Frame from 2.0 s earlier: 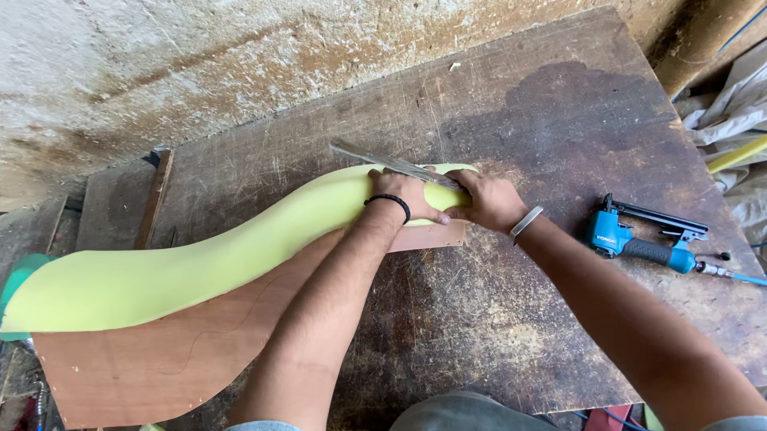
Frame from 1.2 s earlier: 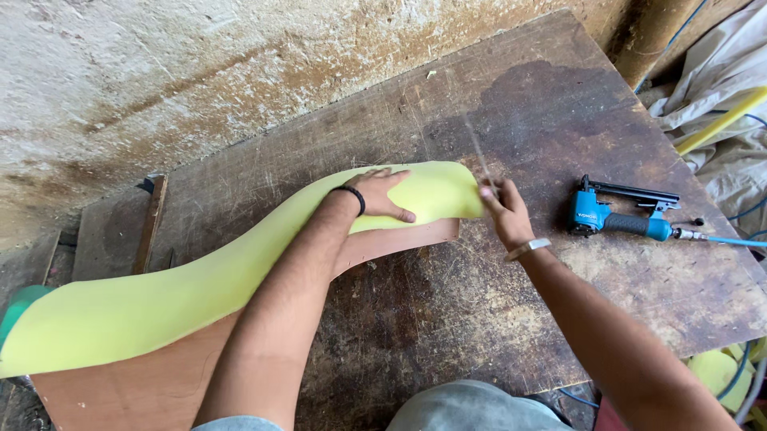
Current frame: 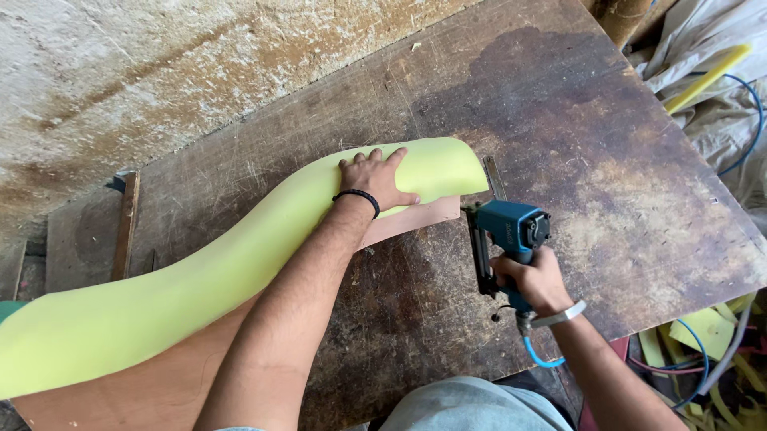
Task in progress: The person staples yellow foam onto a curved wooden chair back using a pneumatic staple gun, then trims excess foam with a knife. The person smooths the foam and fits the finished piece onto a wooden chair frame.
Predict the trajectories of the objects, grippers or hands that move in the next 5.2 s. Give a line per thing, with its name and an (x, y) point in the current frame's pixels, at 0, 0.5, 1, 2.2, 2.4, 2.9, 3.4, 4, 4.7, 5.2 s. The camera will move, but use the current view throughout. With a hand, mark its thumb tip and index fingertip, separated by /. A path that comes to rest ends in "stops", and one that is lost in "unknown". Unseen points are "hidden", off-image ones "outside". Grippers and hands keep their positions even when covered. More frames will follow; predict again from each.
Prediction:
blue pneumatic staple gun: (508, 239) (487, 234) (455, 238) (418, 240) (410, 237) (392, 244) (377, 241) (394, 238) (462, 242) (408, 261)
curved wooden chair back with yellow foam: (240, 269) (234, 270) (226, 264) (226, 263) (220, 264) (213, 270) (216, 274) (214, 275) (244, 297) (257, 322)
left hand: (417, 205)/(403, 149) (419, 206)/(405, 149) (417, 204)/(403, 146) (362, 220)/(346, 159) (361, 219)/(346, 157) (339, 231)/(323, 167) (341, 230)/(326, 164) (346, 228)/(328, 164) (385, 243)/(387, 246) (385, 278)/(389, 271)
right hand: (498, 263)/(499, 266) (471, 246)/(471, 239) (446, 251)/(448, 248) (419, 262)/(425, 245) (416, 264)/(419, 260) (401, 264)/(405, 246) (394, 264)/(402, 260) (405, 258)/(411, 256) (467, 263)/(456, 236) (435, 259)/(407, 242)

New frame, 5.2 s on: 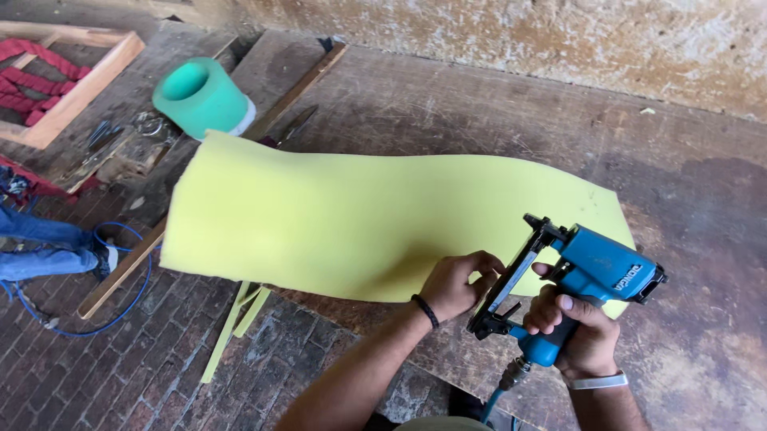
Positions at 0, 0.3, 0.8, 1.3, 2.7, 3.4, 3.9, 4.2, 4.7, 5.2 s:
blue pneumatic staple gun: (575, 281) (421, 288) (186, 297) (124, 245) (204, 156) (216, 146) (233, 170) (197, 153) (114, 216) (103, 241)
curved wooden chair back with yellow foam: (389, 227) (252, 214) stops
strip of staples: hidden hidden hidden hidden hidden hidden (207, 92) (147, 115) (27, 195) hidden
left hand: (488, 279)/(496, 277) (303, 308)/(312, 316) (145, 356)/(141, 327) (104, 278)/(95, 261) (203, 102)/(209, 107) (243, 126)/(252, 123) (207, 91)/(209, 85) (146, 118)/(144, 115) (28, 218)/(20, 187) outside/(21, 284)
right hand: (565, 299)/(539, 269) (406, 311)/(394, 281) (164, 325)/(168, 302) (107, 261)/(113, 253) (204, 155)/(201, 150) (208, 147)/(210, 145) (225, 172)/(228, 167) (187, 158)/(190, 154) (109, 227)/(106, 217) (99, 250)/(97, 230)

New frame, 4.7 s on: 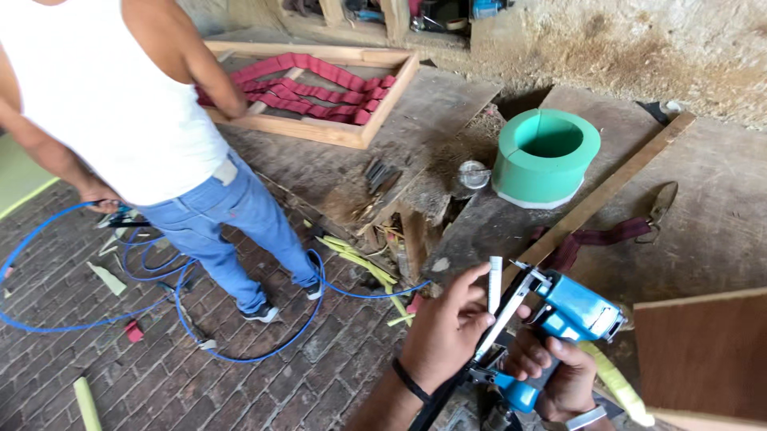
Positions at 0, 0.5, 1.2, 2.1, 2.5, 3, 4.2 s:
blue pneumatic staple gun: (554, 323) (657, 399) outside outside outside outside outside
curved wooden chair back with yellow foam: (707, 359) (707, 359) (707, 359) outside outside outside outside
left hand: (491, 318)/(486, 271) outside/(485, 425) outside outside outside outside outside
right hand: (556, 342)/(520, 316) (664, 417)/(614, 366) outside outside outside outside outside

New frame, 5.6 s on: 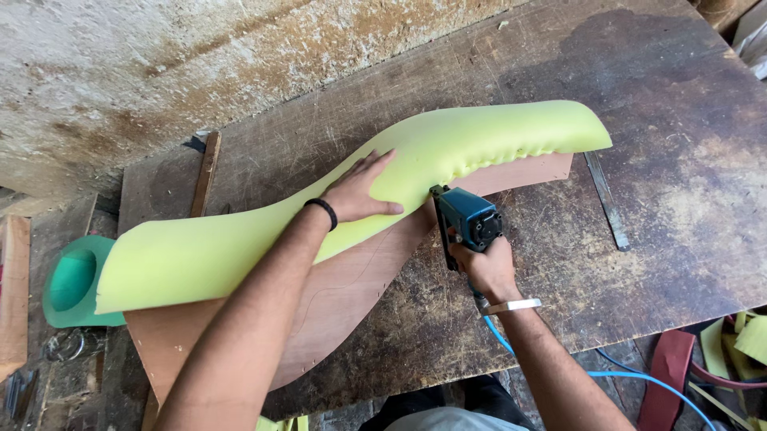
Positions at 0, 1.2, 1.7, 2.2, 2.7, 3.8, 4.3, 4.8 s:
blue pneumatic staple gun: (465, 224) (437, 237) (418, 243) (407, 247) (413, 257) (392, 262) (386, 297) (376, 275)
curved wooden chair back with yellow foam: (342, 221) (350, 217) (354, 209) (353, 213) (359, 208) (318, 227) (333, 223) (355, 225)
left hand: (413, 214)/(402, 141) (359, 231)/(332, 172) (361, 233)/(333, 175) (362, 249)/(334, 176) (333, 252)/(300, 187) (314, 227)/(279, 191) (325, 244)/(292, 191) (320, 261)/(283, 206)
right hand: (458, 252)/(457, 236) (429, 264)/(433, 253) (416, 272)/(421, 266) (415, 278)/(421, 275) (409, 286)/(418, 286) (373, 268)/(373, 246) (376, 326)/(375, 304) (373, 307)/(386, 297)

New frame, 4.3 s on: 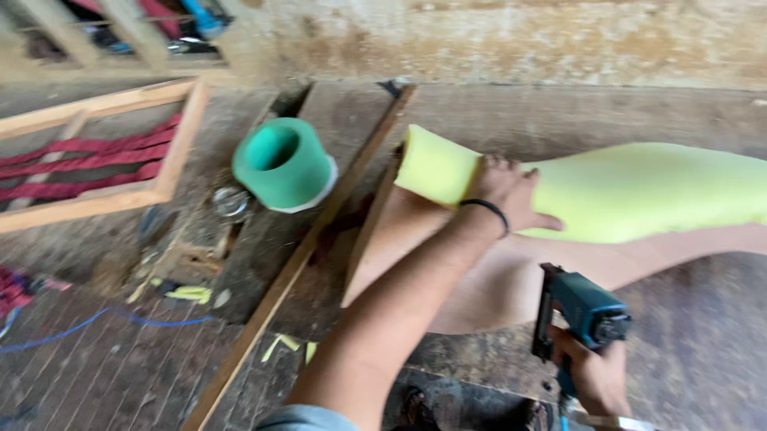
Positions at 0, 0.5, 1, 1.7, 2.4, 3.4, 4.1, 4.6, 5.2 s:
blue pneumatic staple gun: (581, 314) (584, 287) (603, 295) (611, 301) (645, 297) (564, 306) (548, 302) (526, 294) (508, 273)
curved wooden chair back with yellow foam: (575, 215) (606, 227) (597, 229) (588, 233) (587, 231) (603, 234) (608, 237) (606, 231) (599, 226)
left hand: (561, 232)/(535, 168) (544, 245)/(531, 177) (545, 249)/(534, 180) (541, 249)/(530, 182) (536, 248)/(527, 182) (507, 255)/(518, 187) (480, 247)/(496, 177) (483, 249)/(503, 179) (450, 233)/(474, 167)
right hand: (557, 337)/(558, 315) (571, 317)/(583, 314) (586, 322)/(598, 327) (601, 327)/(607, 327) (629, 324)/(633, 316) (567, 333)/(569, 307) (552, 334)/(554, 305) (537, 323)/(536, 291) (521, 311)/(521, 290)

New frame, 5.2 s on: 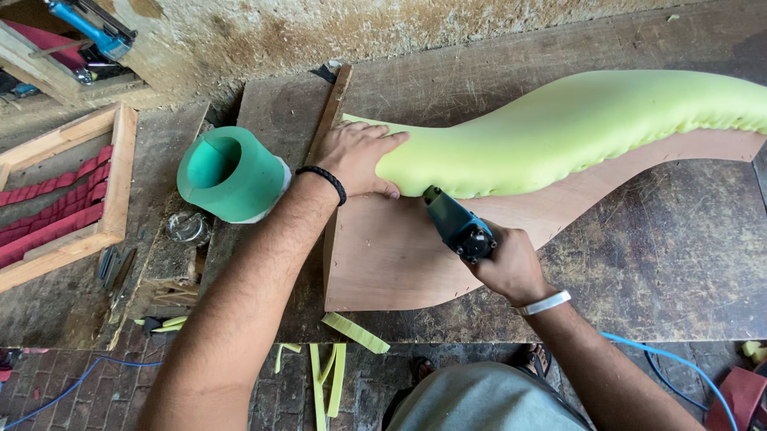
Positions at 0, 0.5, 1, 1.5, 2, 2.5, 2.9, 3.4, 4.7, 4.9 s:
blue pneumatic staple gun: (459, 225) (459, 231) (452, 243) (425, 245) (413, 247) (471, 272) (444, 254) (429, 242) (434, 252) (429, 242)
curved wooden chair back with yellow foam: (527, 162) (522, 165) (518, 175) (516, 178) (512, 176) (522, 174) (521, 173) (516, 176) (518, 183) (511, 181)
left hand: (397, 200)/(405, 132) (391, 199)/(407, 147) (385, 197)/(412, 155) (396, 193)/(419, 158) (395, 185)/(415, 159) (394, 197)/(408, 155) (386, 199)/(409, 153) (393, 190)/(414, 156) (399, 177)/(419, 155) (401, 176)/(420, 153)
right hand: (476, 257)/(474, 238) (465, 262)/(470, 248) (446, 273)/(458, 264) (428, 278)/(436, 257) (417, 279)/(424, 262) (453, 305)/(469, 297) (430, 289)/(445, 288) (421, 279)/(434, 273) (419, 283)/(431, 271) (416, 278)/(428, 269)

